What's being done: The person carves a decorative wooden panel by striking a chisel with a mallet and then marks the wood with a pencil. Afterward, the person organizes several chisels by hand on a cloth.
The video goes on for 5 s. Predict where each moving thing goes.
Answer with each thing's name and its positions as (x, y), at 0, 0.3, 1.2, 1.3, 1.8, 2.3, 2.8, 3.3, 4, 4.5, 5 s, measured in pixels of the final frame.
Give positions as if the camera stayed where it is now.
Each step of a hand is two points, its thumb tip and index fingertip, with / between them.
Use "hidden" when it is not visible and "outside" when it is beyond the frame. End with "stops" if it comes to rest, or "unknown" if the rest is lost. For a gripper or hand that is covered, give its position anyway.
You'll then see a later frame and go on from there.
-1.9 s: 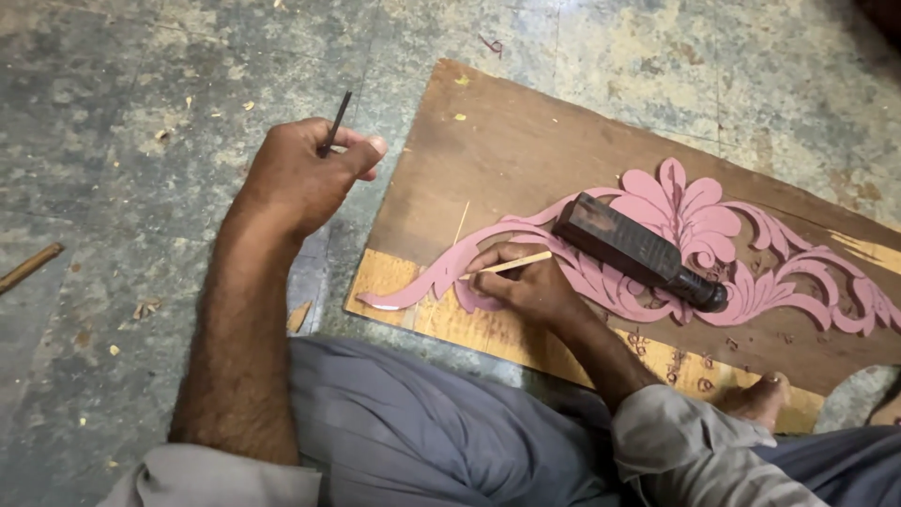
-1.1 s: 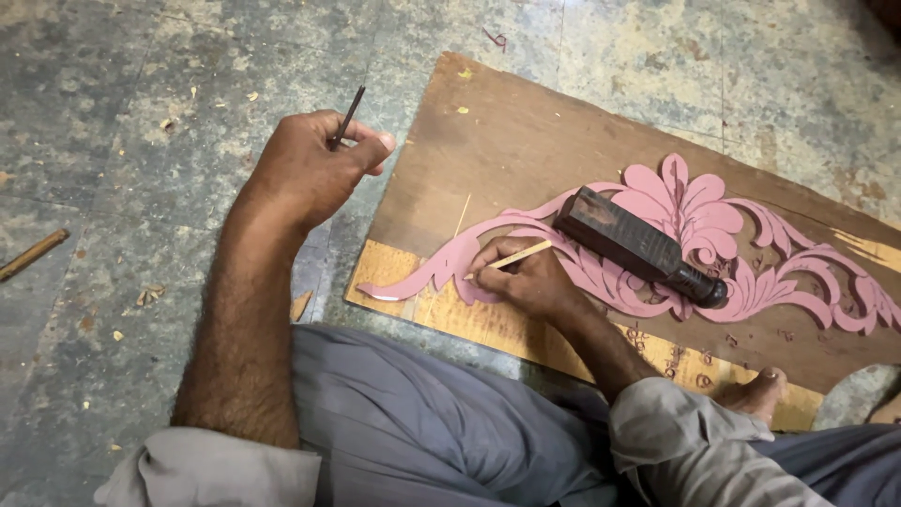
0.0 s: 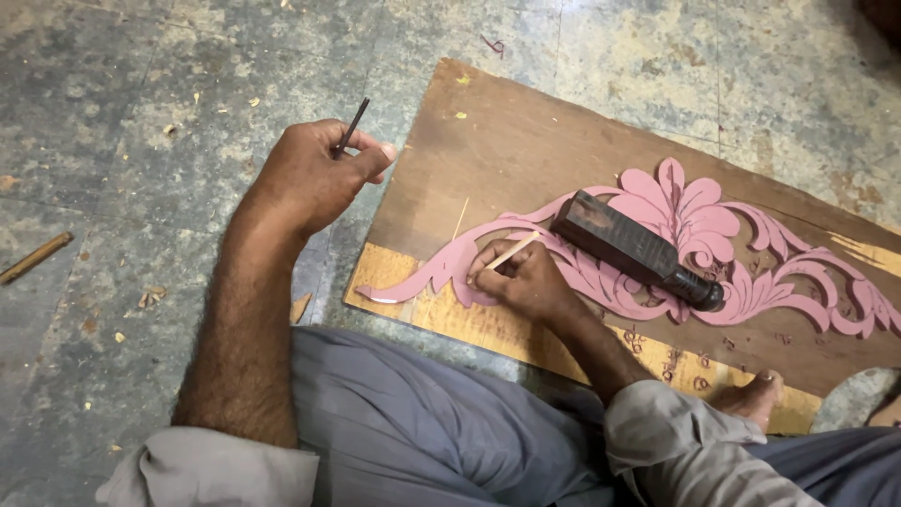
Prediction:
thin metal chisel: (351, 130) (351, 131) (354, 133) (355, 131) (356, 136) (357, 137) (357, 136) (337, 153) (368, 171) (356, 186) (380, 194)
light wooden pencil: (507, 255) (503, 260) (502, 260) (503, 261) (509, 263) (506, 278) (501, 281) (501, 269) (838, 438) outside hidden
left hand: (389, 154)/(378, 166) (387, 157)/(377, 165) (390, 157)/(383, 167) (391, 157)/(382, 169) (391, 159)/(384, 173) (390, 161)/(384, 173) (390, 161)/(382, 174) (367, 174)/(360, 181) (383, 188)/(367, 201) (352, 203)/(358, 209) (353, 200)/(362, 206)
right hand: (478, 278)/(475, 278) (476, 279)/(467, 272) (474, 273)/(467, 268) (473, 276)/(467, 270) (478, 274)/(471, 269) (474, 281)/(465, 275) (467, 284)/(461, 280) (468, 279)/(463, 276) outside outside outside

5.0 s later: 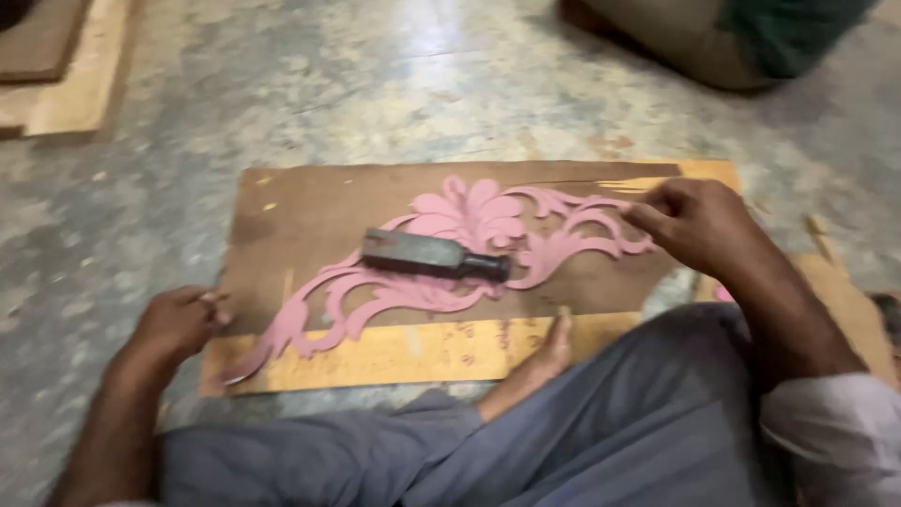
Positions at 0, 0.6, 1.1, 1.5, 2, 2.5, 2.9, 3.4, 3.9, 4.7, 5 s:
dark wooden mallet: (434, 256) (419, 247) (391, 250) (347, 247) (307, 227) (321, 222) (340, 263) (329, 240) (339, 233) (277, 227) (279, 223)
thin metal chisel: (233, 285) (259, 283) (271, 282) (271, 283) (272, 283) (276, 287) (277, 289) (281, 283) (275, 296) (263, 284) (261, 282)
left hand: (212, 299)/(227, 302) (261, 292)/(263, 280) (279, 293)/(279, 281) (276, 293)/(277, 280) (284, 296)/(281, 288) (280, 303)/(279, 294) (286, 302)/(284, 284) (282, 304)/(285, 295) (281, 311)/(284, 309) (263, 298)/(269, 292) (272, 298)/(268, 288)
right hand: (632, 213)/(642, 211) (406, 270)/(434, 237) (399, 279)/(394, 225) (359, 277)/(345, 219) (323, 261)/(313, 194) (325, 257)/(327, 192) (354, 294)/(331, 246) (349, 263)/(324, 215) (340, 266)/(342, 216) (304, 254)/(264, 201) (305, 250)/(268, 194)

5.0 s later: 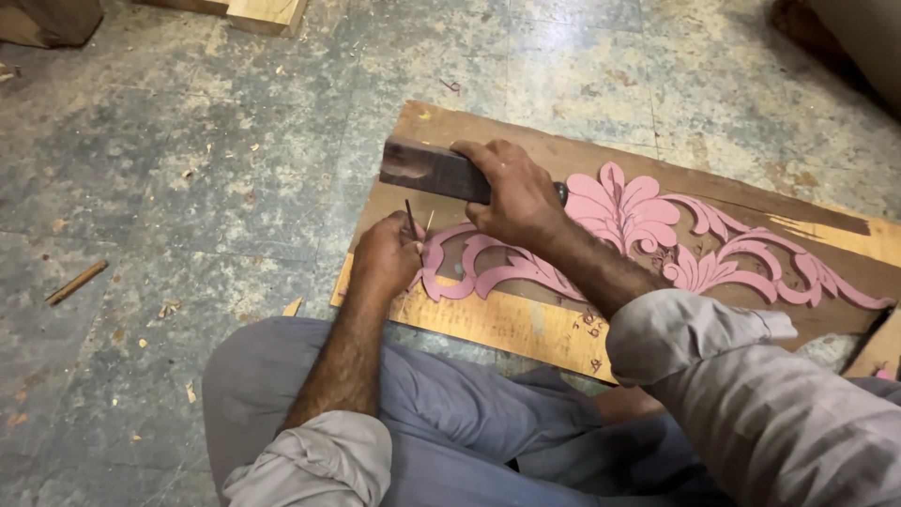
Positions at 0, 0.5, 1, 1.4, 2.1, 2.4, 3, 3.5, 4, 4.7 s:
dark wooden mallet: (465, 177) (472, 164) (469, 190) (449, 152) (443, 177) (430, 163) (426, 160) (426, 172) (423, 189) (471, 175)
thin metal chisel: (414, 228) (413, 229) (412, 234) (407, 230) (397, 235) (397, 239) (397, 245) (394, 250) (396, 253) (384, 233)
left hand: (419, 246)/(418, 235) (419, 246)/(419, 239) (419, 247)/(419, 244) (414, 247)/(415, 244) (421, 254)/(411, 253) (419, 258)/(410, 257) (421, 252)/(411, 255) (429, 253)/(410, 258) (432, 254)/(410, 264) (401, 231)/(396, 235)
right hand: (473, 210)/(459, 146) (475, 200)/(471, 133) (478, 216)/(452, 161) (446, 191)/(454, 125) (466, 187)/(426, 151) (443, 196)/(420, 131) (431, 202)/(431, 132) (436, 211)/(428, 145) (449, 209)/(412, 164) (480, 209)/(470, 148)

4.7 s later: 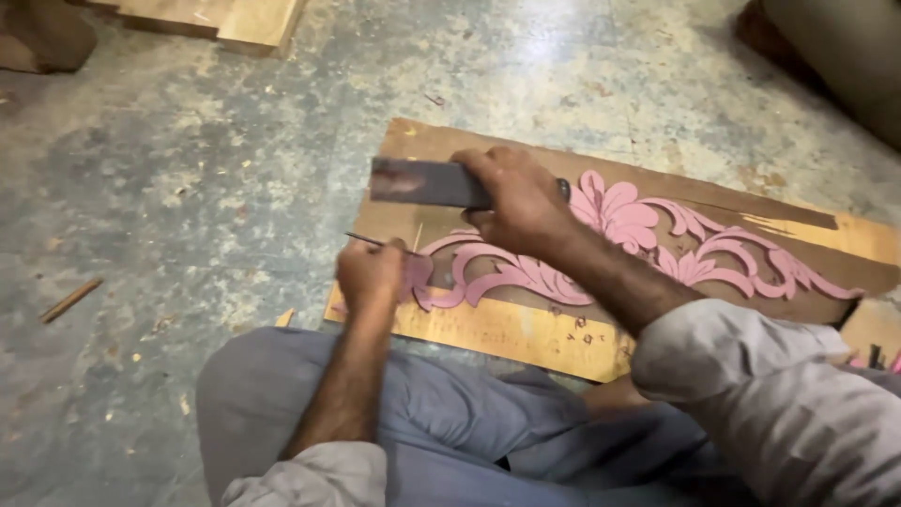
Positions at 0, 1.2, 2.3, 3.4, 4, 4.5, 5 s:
dark wooden mallet: (460, 186) (534, 229) (448, 158) (413, 146) (417, 174) (412, 175) (397, 186)
thin metal chisel: (380, 244) (402, 219) (410, 217) (397, 230) (398, 239) (394, 243) (395, 251)
left hand: (396, 242)/(392, 245) (410, 232)/(406, 225) (418, 233)/(418, 228) (412, 239)/(409, 238) (417, 246)/(410, 248) stops
right hand: (470, 218)/(458, 160) (525, 260)/(542, 221) (464, 181)/(434, 132) (429, 183)/(416, 118) (441, 178)/(400, 159) (439, 202)/(409, 153) (425, 209)/(390, 160)

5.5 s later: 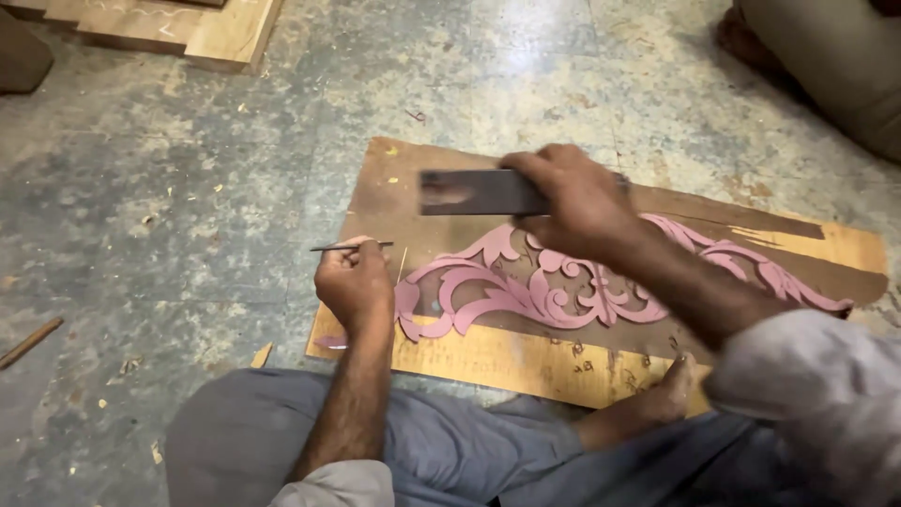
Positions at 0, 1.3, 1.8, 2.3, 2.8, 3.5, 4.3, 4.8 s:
dark wooden mallet: (514, 193) (372, 230) (367, 228) (529, 187) (774, 242) (722, 264) (680, 269) (816, 231)
thin metal chisel: (349, 245) (377, 279) (376, 279) (360, 258) (458, 289) hidden hidden hidden
pink carved floral panel: (591, 279) (591, 279) (591, 279) (591, 279) (591, 279) (606, 261) (580, 264) (577, 264)
brown and yellow plywood board: (576, 282) (576, 282) (576, 282) (576, 282) (576, 282) (583, 282) (558, 283) (550, 283)
left hand: (368, 243)/(370, 242) (390, 274)/(391, 285) (394, 272)/(402, 282) (379, 253)/(380, 247) (462, 297)/(473, 296) (468, 320)/(470, 303) (429, 290)/(425, 288) (523, 383)/(508, 372)
right hand: (517, 226)/(506, 164) (389, 240)/(342, 217) (394, 250)/(348, 201) (532, 223)/(508, 159) (739, 255)/(760, 260) (703, 282)/(714, 285) (674, 289)/(672, 280) (791, 252)/(793, 243)

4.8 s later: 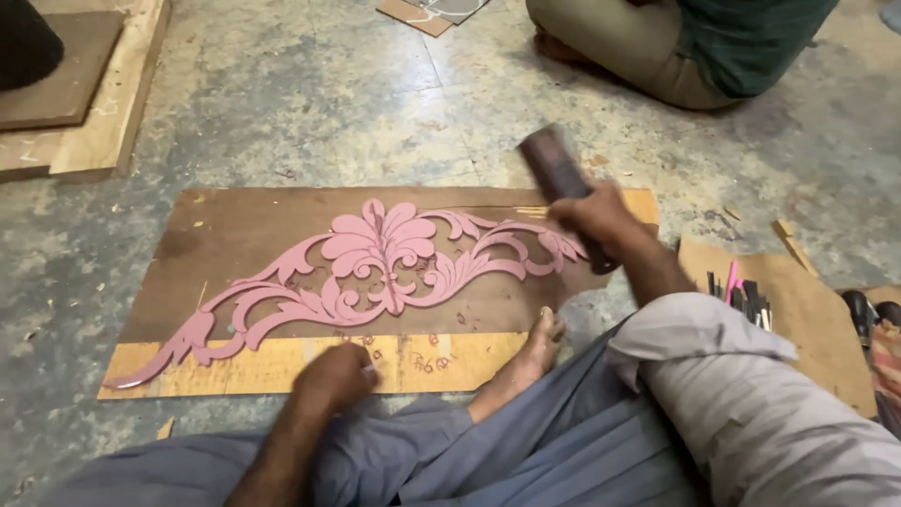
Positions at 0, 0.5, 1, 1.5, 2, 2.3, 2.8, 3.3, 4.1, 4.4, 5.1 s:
dark wooden mallet: (567, 190) (647, 193) (745, 139) (656, 189) (604, 247) (599, 249) (601, 251) (596, 253) (601, 228) (595, 205) (598, 196)
thin metal chisel: hidden hidden hidden hidden hidden (317, 226) hidden hidden (523, 230) (528, 227) (529, 225)
left hand: (374, 380)/(366, 375) (402, 411)/(396, 399) (441, 383)/(438, 378) (510, 397)/(506, 387) (339, 246)/(333, 245) (327, 242)/(315, 237) (319, 244)/(311, 241) (315, 235)/(312, 229) (523, 237)/(528, 228) stops
right hand: (553, 210)/(560, 203) (623, 181)/(628, 185) (700, 133)/(714, 139) (622, 204)/(639, 195) (585, 264)/(610, 253) (585, 269)/(605, 255) (590, 271)/(606, 255) (585, 271)/(597, 256) (598, 253)/(610, 232) (586, 227)/(596, 194) (583, 222)/(597, 181)

